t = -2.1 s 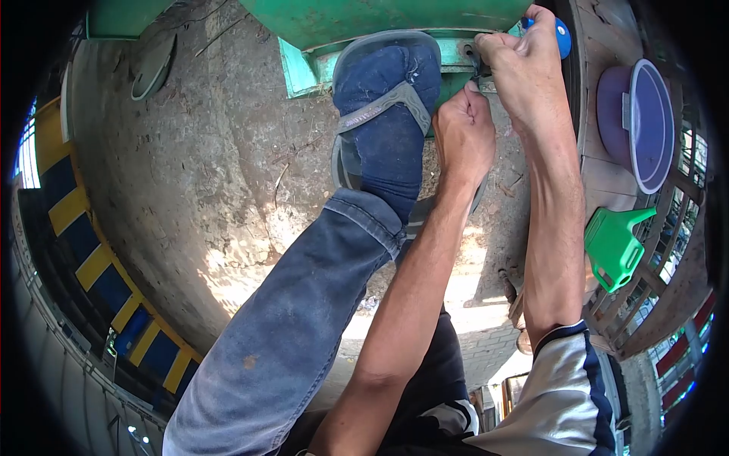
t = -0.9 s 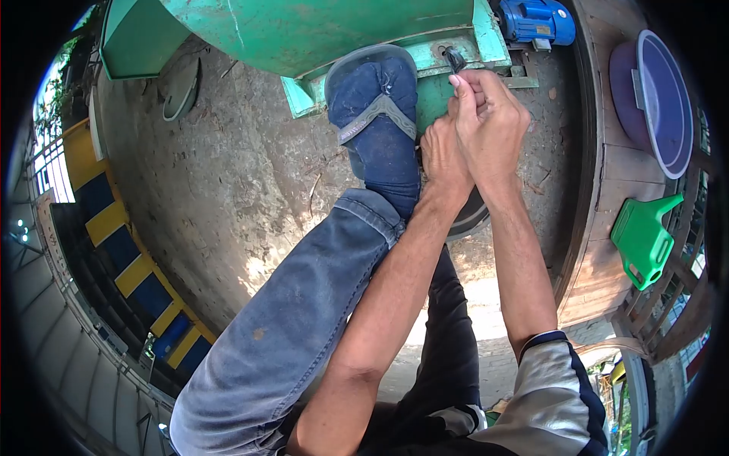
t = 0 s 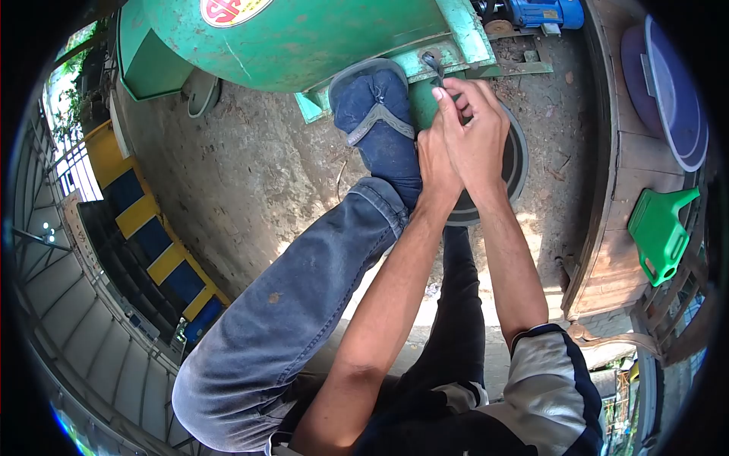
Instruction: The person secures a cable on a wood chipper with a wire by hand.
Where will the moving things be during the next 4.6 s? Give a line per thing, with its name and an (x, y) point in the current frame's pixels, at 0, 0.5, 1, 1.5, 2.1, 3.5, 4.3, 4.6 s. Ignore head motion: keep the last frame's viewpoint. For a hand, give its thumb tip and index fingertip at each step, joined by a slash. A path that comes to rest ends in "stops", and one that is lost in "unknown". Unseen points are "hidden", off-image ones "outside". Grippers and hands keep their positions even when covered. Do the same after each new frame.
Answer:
black rubber strap: (439, 78) (444, 114) (435, 72) (433, 69) (432, 76) (434, 73) (444, 97) (439, 104)
left hand: (477, 124)/(464, 115) (457, 134)/(452, 130) (474, 147)/(462, 130) (474, 144)/(466, 131) (476, 144)/(471, 134) (474, 163)/(467, 151) (383, 173)/(389, 156) (266, 73)/(301, 66)
right hand: (445, 90)/(450, 84) (442, 80)/(432, 83) (440, 79)/(436, 83) (439, 81)/(435, 90) (443, 96)/(443, 91) (445, 102)/(441, 94) (446, 107)/(445, 101) (434, 116)/(436, 112)

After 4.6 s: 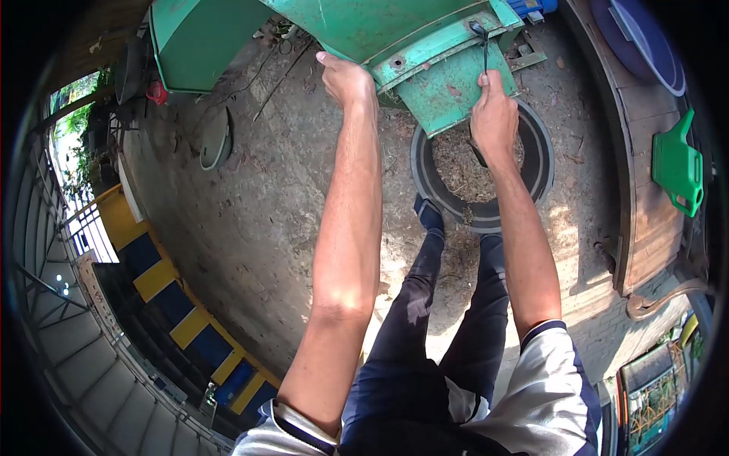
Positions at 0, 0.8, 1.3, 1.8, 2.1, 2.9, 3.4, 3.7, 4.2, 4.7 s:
black rubber strap: (485, 71) (507, 134) (504, 161) (467, 201) (437, 164) (472, 198) (441, 169) (431, 133) (450, 104) (458, 93)
left hand: (314, 57)/(343, 58) (325, 46)/(353, 58) (330, 45)/(353, 52) (419, 304)/(437, 291) (433, 267)/(432, 265) (473, 261)/(474, 254) (433, 224)/(433, 220) (390, 192)/(391, 187) (391, 147)/(396, 131) (376, 130)/(379, 123)
right hand: (484, 81)/(484, 80) (511, 167)/(507, 165) (471, 248)/(464, 249) (429, 286)/(422, 284) (448, 317)/(441, 319) (496, 288)/(516, 283) (435, 237)/(443, 226) (404, 199)/(406, 195) (406, 142)/(409, 144) (398, 134)/(399, 116)

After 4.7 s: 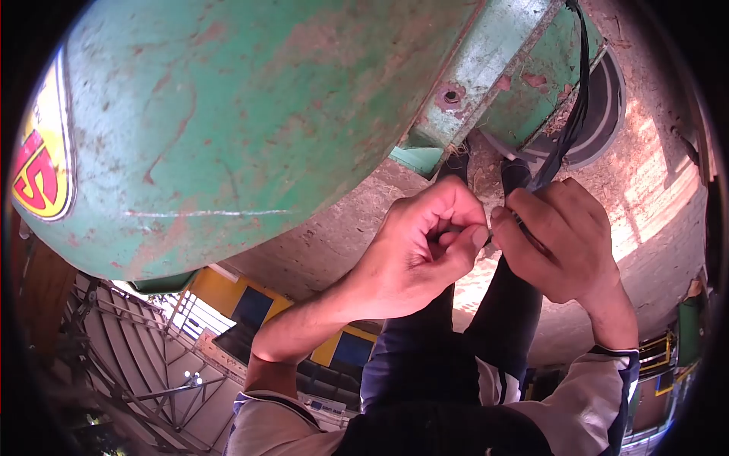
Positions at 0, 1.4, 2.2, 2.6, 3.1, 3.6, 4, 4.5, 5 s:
black rubber strap: (573, 123) (589, 163) (587, 140) (572, 158) (573, 166) (569, 192) (608, 173) (628, 247) (609, 257)
left hand: (474, 238)/(476, 230) (451, 142)/(452, 148) (459, 119)/(464, 121) (461, 120)/(464, 110) (466, 116)/(482, 90) (513, 231)/(515, 214) (511, 176)/(491, 140) (519, 118)/(481, 71) (495, 106)/(517, 111)
right hand: (508, 232)/(506, 218) (506, 125)/(499, 119) (507, 166)/(504, 135) (494, 101)/(485, 96) (487, 106)/(487, 95) (506, 140)/(507, 134) (565, 210)/(563, 197) (569, 311)/(572, 285) (600, 286)/(622, 272)

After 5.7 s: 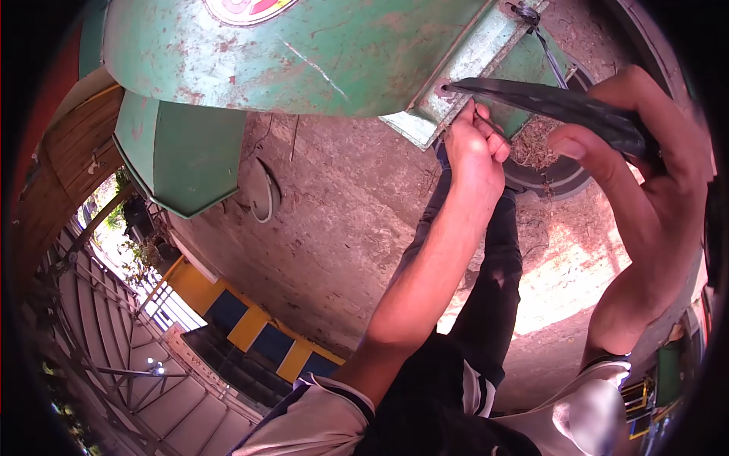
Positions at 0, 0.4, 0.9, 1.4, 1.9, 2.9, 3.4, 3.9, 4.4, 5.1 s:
black rubber strap: (587, 114) (492, 79) (523, 78) (469, 111) (465, 115) (471, 109) (504, 137) (517, 145) (505, 76) (500, 77)
left hand: (466, 97)/(483, 113) (481, 185)/(486, 194) (463, 134)/(472, 143) (469, 180)/(467, 187) (484, 247)/(479, 239) (639, 403)/(662, 302) (599, 121)/(581, 71) (542, 53)/(555, 35) (521, 64)/(508, 56) (489, 59)/(482, 54)
right hand: (557, 140)/(580, 104) (519, 82)/(505, 45) (566, 101)/(554, 55) (528, 84)/(541, 72) (470, 118)/(475, 106) (485, 125)/(482, 118) (539, 105)/(534, 118) (503, 74)/(496, 93) (497, 69)/(496, 102) (494, 97)/(503, 85)

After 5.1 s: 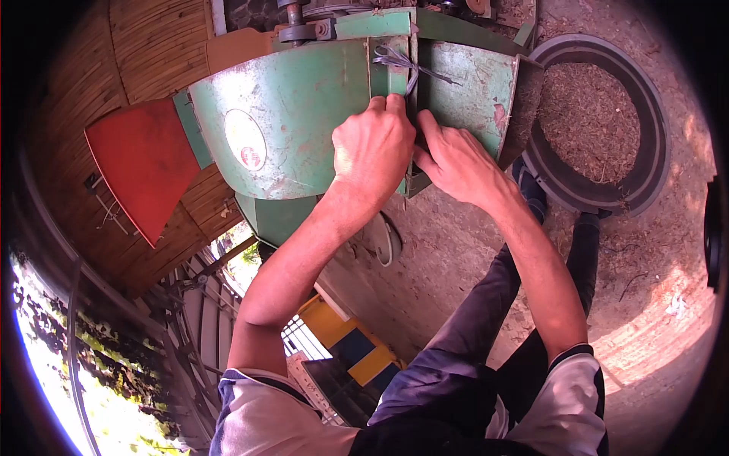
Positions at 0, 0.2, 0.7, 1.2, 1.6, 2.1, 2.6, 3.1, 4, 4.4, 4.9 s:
black rubber strap: (417, 125) (415, 147) (415, 145) (416, 131) (481, 196) (442, 159) (419, 164) (421, 139) (441, 166) (474, 174) (501, 207)
left hand: (398, 119)/(388, 119) (397, 134)/(388, 132) (398, 141)/(390, 139) (417, 136)/(408, 124) (464, 141)/(452, 70) (460, 137)/(464, 78) (430, 191)/(434, 181) (415, 152)/(422, 136) (416, 150)/(428, 150) (417, 152)/(432, 156) (423, 158)/(437, 157)
right hand: (421, 143)/(428, 128) (417, 160)/(426, 154) (416, 158)/(426, 157) (421, 155)/(427, 156) (435, 159)/(436, 156) (426, 157)/(430, 149) (419, 156)/(434, 159) (420, 142)/(437, 144) (454, 180)/(469, 185) (508, 187)/(519, 181) (542, 224)/(544, 220)

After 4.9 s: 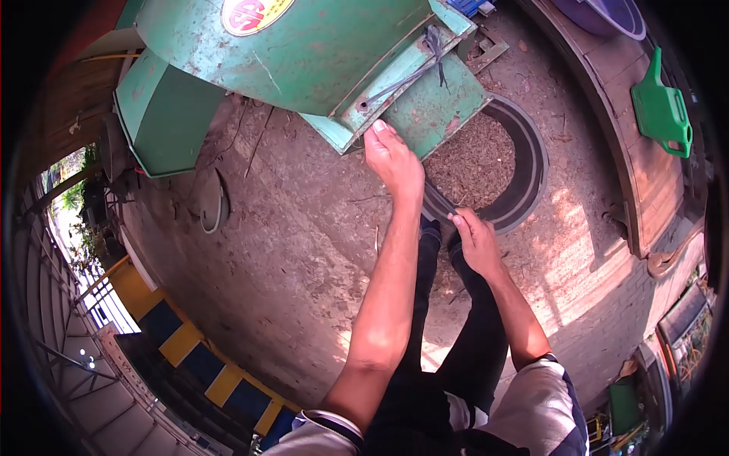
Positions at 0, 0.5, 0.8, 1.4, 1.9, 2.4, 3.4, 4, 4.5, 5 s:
black rubber strap: (431, 192) (424, 206) (422, 214) (422, 222) (422, 218) (416, 205) (426, 191) (418, 206) (410, 197) (415, 195)
left hand: (378, 124)/(392, 130) (400, 124)/(391, 132) (394, 124)/(382, 133) (392, 135)/(385, 133) (396, 137)/(378, 131) (398, 131)/(387, 137) (387, 123)/(399, 138) (381, 123)/(406, 145) (375, 130)/(411, 136) (377, 128)/(411, 143)
right hand: (458, 215)/(455, 213) (438, 213)/(434, 207) (417, 224)/(410, 214) (413, 241)/(411, 229) (412, 242)/(413, 235) (419, 230)/(416, 222) (564, 173)/(512, 119) (390, 114)/(398, 112) (361, 115)/(368, 107) (369, 103)/(376, 105)

